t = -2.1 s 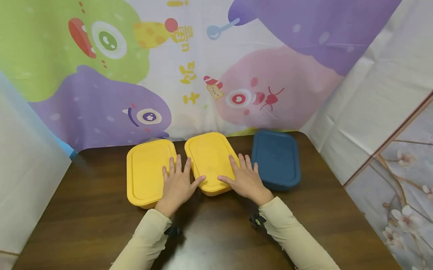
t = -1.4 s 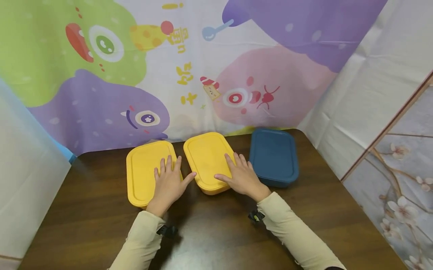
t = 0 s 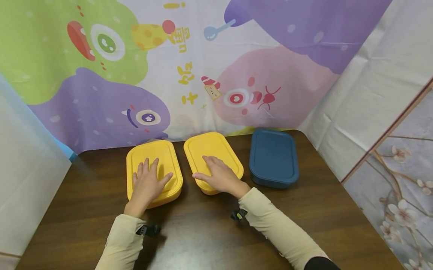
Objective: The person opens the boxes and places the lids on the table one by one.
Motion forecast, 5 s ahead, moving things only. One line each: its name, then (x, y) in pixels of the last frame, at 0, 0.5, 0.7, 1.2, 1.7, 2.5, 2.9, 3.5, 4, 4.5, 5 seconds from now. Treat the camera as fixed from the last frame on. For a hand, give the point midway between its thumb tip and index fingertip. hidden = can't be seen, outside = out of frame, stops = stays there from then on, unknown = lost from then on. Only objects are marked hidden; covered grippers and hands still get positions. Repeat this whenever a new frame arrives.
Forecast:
left hand: (165, 164) (157, 166) (154, 167) (147, 168) (140, 170) (137, 174) (135, 174) (136, 175) (137, 177) (134, 176) (126, 178)
right hand: (198, 164) (190, 164) (186, 165) (178, 166) (171, 169) (170, 174) (173, 174) (173, 175) (174, 175) (174, 175) (168, 180)

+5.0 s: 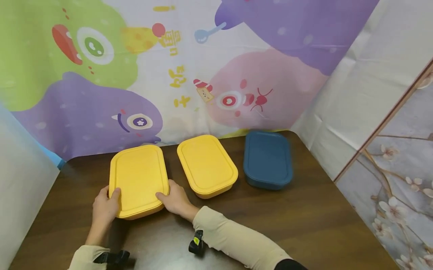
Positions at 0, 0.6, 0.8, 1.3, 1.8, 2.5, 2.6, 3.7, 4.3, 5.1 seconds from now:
yellow plastic lid: (139, 180) (125, 187) stops
yellow plastic box base: (139, 187) (126, 193) stops
left hand: (117, 184) (103, 191) (101, 193) (101, 194) (101, 193) (101, 189) (101, 188) (132, 185) stops
right hand: (162, 185) (149, 192) (147, 193) (147, 193) (148, 192) (149, 191) (149, 191) (150, 193) (148, 195) (148, 198)

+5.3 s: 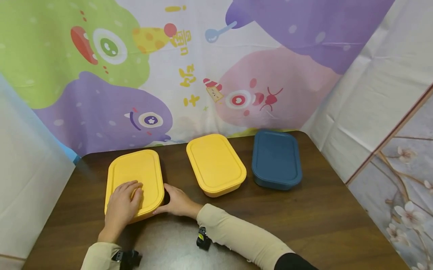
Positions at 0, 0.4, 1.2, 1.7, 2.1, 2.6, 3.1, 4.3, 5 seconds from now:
yellow plastic lid: (135, 184) (134, 185) (135, 184) (134, 185) (134, 184) (134, 184) (135, 184) (133, 182) (129, 178)
left hand: (143, 184) (153, 195) (158, 202) (155, 204) (154, 206) (154, 205) (155, 205) (152, 199) (146, 191)

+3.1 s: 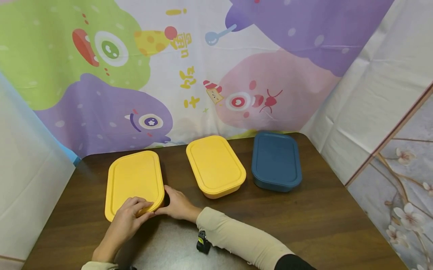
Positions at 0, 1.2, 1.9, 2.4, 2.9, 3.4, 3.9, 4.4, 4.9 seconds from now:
yellow plastic lid: (135, 185) (133, 183) (129, 179) (126, 178) (124, 175) (115, 170) (103, 169) (92, 173) (78, 179)
left hand: (155, 206) (152, 201) (145, 192) (138, 191) (131, 187) (111, 185) (94, 184) (78, 185) (58, 191)

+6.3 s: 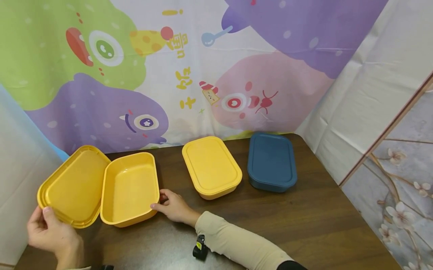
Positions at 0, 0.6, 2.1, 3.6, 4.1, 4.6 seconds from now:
yellow plastic lid: (74, 187) (76, 186) (75, 192) (75, 200) stops
left hand: (52, 200) (55, 205) (54, 218) (55, 226) (53, 232) (51, 228)

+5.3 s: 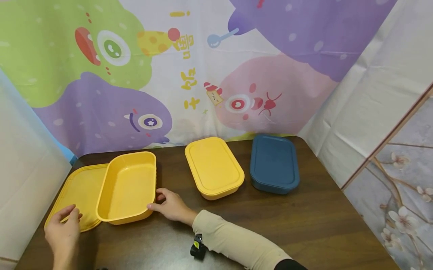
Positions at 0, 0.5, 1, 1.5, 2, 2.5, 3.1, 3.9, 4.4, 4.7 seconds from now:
left hand: (82, 203) (90, 198) (105, 189) (118, 183) (129, 180) (139, 177) (151, 173) (168, 172) (184, 170) (189, 171)
right hand: (154, 196) (157, 194) (159, 194) (161, 192) (164, 187) (170, 180) (176, 171) (192, 163) (204, 159) (209, 158)

